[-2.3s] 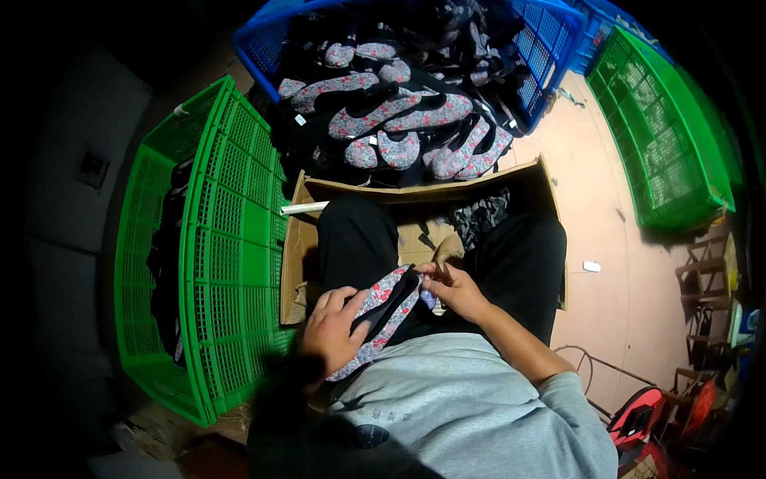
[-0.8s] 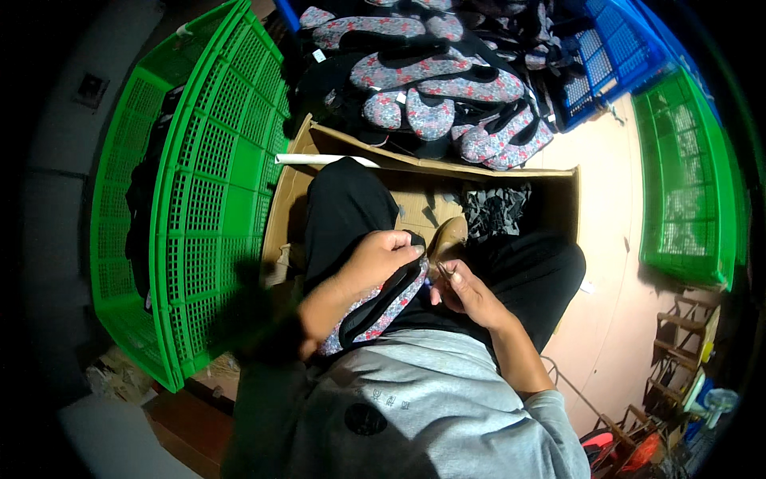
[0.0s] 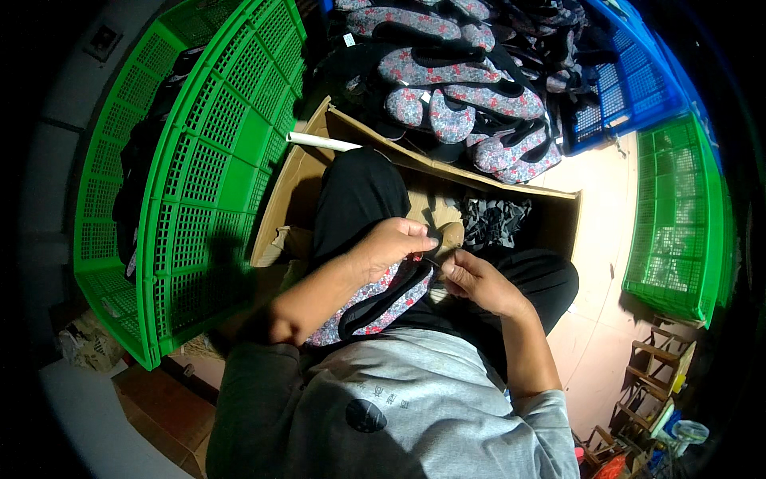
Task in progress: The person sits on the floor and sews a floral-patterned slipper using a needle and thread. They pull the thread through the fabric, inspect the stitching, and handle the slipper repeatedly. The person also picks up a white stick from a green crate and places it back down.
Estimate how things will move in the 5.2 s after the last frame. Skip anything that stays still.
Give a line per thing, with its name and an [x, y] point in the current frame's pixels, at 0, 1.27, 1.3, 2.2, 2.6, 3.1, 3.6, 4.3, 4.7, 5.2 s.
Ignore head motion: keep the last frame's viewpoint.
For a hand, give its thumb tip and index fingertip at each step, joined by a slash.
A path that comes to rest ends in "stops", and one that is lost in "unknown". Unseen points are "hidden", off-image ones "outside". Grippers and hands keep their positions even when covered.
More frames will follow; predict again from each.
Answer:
floral and black fabric slipper: [371, 302] [372, 303] [372, 303] [376, 300] [380, 299] [373, 303] [370, 308] [370, 311] [382, 302] [392, 304]
small metal thread snips: [436, 266] [438, 255] [438, 255] [437, 257] [462, 256] [435, 267] [429, 268] [428, 267] [467, 264] [427, 283]
left hand: [434, 240]/[431, 246] [436, 242]/[434, 247] [436, 243]/[434, 248] [436, 238]/[437, 244] [421, 234]/[424, 229] [417, 256]/[411, 254] [421, 254]/[415, 251] [421, 258]/[413, 254] [404, 255]/[422, 240] [413, 267]/[421, 256]
right hand: [444, 267]/[444, 276] [438, 257]/[442, 272] [438, 257]/[442, 272] [447, 253]/[450, 267] [470, 256]/[471, 270] [445, 272]/[448, 279] [437, 276]/[447, 264] [438, 280]/[446, 263] [474, 269]/[468, 267] [430, 293]/[427, 285]

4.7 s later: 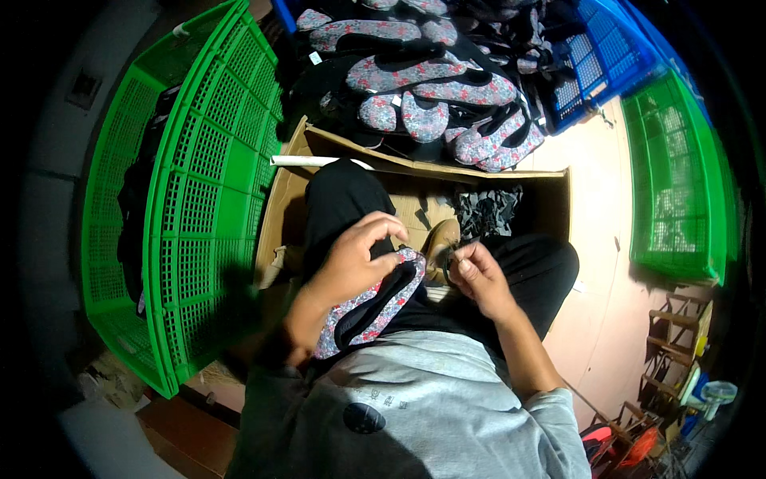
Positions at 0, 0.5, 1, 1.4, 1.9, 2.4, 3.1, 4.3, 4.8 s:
small metal thread snips: [455, 257] [419, 282] [411, 279] [411, 276] [417, 276] [421, 272] [419, 269] [422, 271] [436, 262]
left hand: [390, 257]/[403, 240] [401, 268]/[407, 256] [395, 266]/[397, 254] [399, 267]/[397, 256] [401, 268]/[399, 258] [403, 268]/[401, 258] [404, 268]/[401, 258] [405, 271]/[403, 257] [405, 273]/[403, 264]
right hand: [462, 261]/[456, 260] [423, 292]/[420, 284] [412, 290]/[416, 277] [414, 288]/[415, 282] [423, 286]/[424, 281] [428, 283]/[432, 274] [427, 279]/[432, 269] [428, 284]/[440, 270] [443, 266]/[444, 270]

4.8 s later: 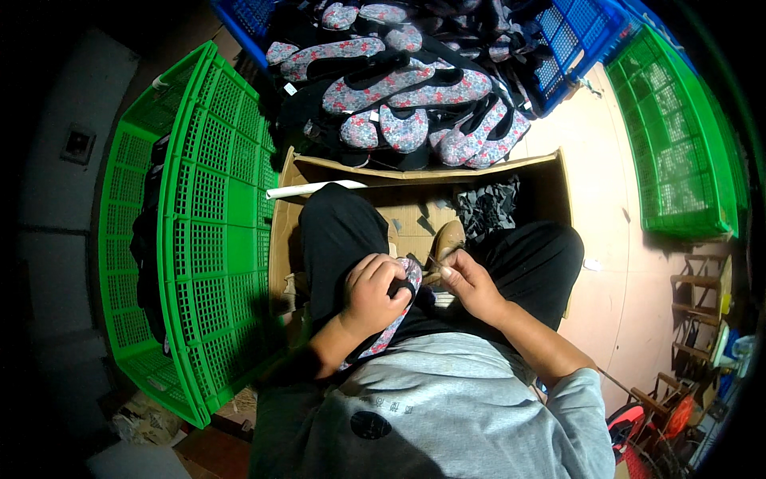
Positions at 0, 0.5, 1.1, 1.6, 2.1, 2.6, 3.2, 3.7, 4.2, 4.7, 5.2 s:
small metal thread snips: [434, 269] [429, 273] [426, 271] [427, 272] [434, 262] [433, 264] [427, 271] [438, 252] [418, 270] [413, 262] [420, 256]
left hand: [404, 286]/[399, 277] [406, 295]/[405, 291] [407, 306]/[405, 300] [408, 307]/[405, 301] [407, 306]/[404, 301] [405, 306]/[405, 300] [407, 306]/[404, 301] [400, 292]/[402, 282] [391, 292]/[393, 258] [384, 283]/[390, 260] [396, 276]/[403, 256]
right hand: [441, 273]/[445, 275] [439, 279]/[442, 282] [432, 276]/[438, 279] [432, 275]/[436, 278] [438, 265]/[439, 273] [438, 268]/[441, 276] [433, 275]/[439, 278] [441, 260]/[441, 261] [405, 293]/[419, 267] [409, 281]/[416, 252] [428, 281]/[428, 263]

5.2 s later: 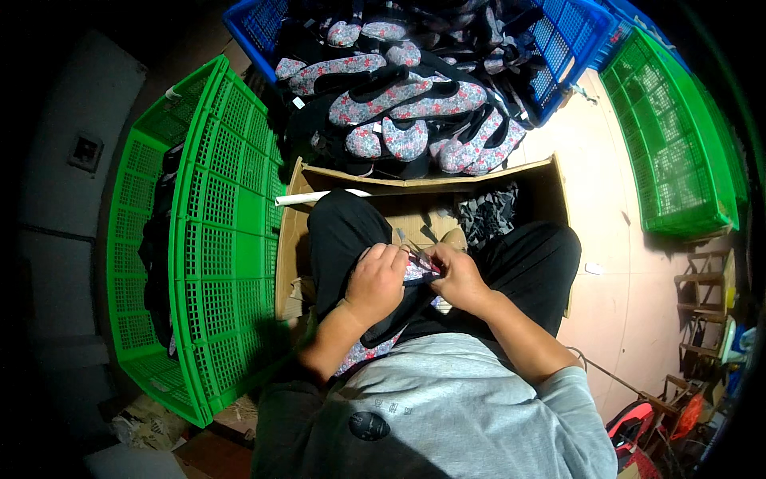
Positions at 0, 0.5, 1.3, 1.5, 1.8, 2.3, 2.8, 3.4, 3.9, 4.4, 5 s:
floral and black fabric slipper: [383, 321] [395, 332] [396, 334] [413, 346] [391, 313] [371, 287] [372, 290] [378, 308] [373, 312] stops
small metal thread snips: [421, 255] [420, 300] [416, 285] [419, 281] [424, 273] [432, 261] [428, 264] [421, 262] [422, 262] [410, 286] [404, 287]
left hand: [398, 273]/[405, 254] [404, 317]/[405, 301] [397, 308]/[419, 307] [418, 317]/[431, 314] [395, 310]/[406, 284] [404, 302]/[402, 258] [400, 296]/[393, 269] [396, 286]/[400, 275] [385, 282]/[392, 270] stops
right hand: [430, 280]/[429, 262] [427, 321]/[422, 316] [403, 303]/[401, 298] [393, 327]/[382, 316] [407, 284]/[403, 287] [423, 262]/[415, 275] [418, 271]/[411, 274] [410, 270]/[402, 272] [424, 270]/[420, 262] [410, 299]/[412, 285] [404, 297]/[411, 285]

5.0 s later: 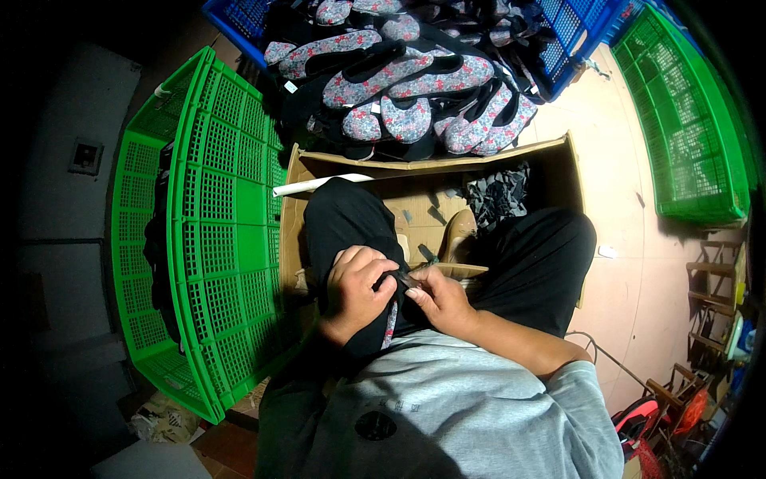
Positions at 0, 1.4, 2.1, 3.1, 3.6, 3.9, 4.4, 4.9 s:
small metal thread snips: [408, 281] [425, 257] [428, 265] [396, 284] [414, 272] [404, 269] [419, 273] [420, 274]
left hand: [388, 277]/[391, 269] [389, 284]/[399, 265] [393, 286]/[398, 277] [369, 271]/[371, 263] [373, 270]/[374, 262] [377, 272]/[379, 263] [388, 290]/[392, 278] [389, 282]/[385, 279]
right hand: [408, 293]/[415, 279] [408, 270]/[409, 267] [422, 278]/[426, 280] [397, 299]/[399, 289] [412, 287]/[413, 266] [399, 284]/[402, 276] [405, 289]/[412, 288] [420, 290]/[419, 271]

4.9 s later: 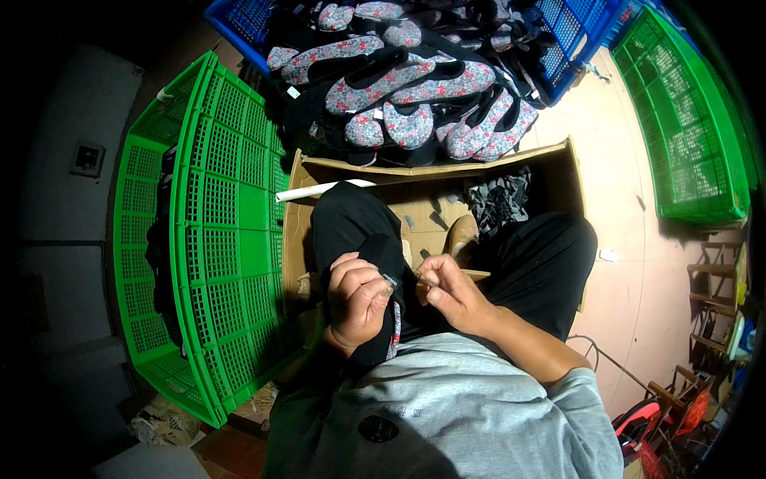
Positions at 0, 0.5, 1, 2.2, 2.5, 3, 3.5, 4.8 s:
floral and black fabric slipper: [383, 309] [383, 313] [376, 321] [377, 311] [380, 309] [382, 309] [382, 308] [411, 270]
small metal thread snips: [423, 280] [407, 291] [410, 289] [437, 279] [434, 271] [449, 259] [435, 276] [459, 265]
left hand: [392, 288]/[388, 285] [393, 284]/[387, 280] [386, 267]/[384, 260] [373, 287]/[361, 281] [362, 286]/[359, 281] [362, 286]/[358, 281] [363, 286]/[359, 281] [396, 261]/[396, 262]
right hand: [423, 296]/[421, 277] [409, 304]/[417, 289] [413, 305]/[418, 287] [413, 295]/[422, 281] [424, 276]/[425, 278] [434, 262]/[434, 269] [420, 283]/[421, 274] [433, 273]/[432, 258]

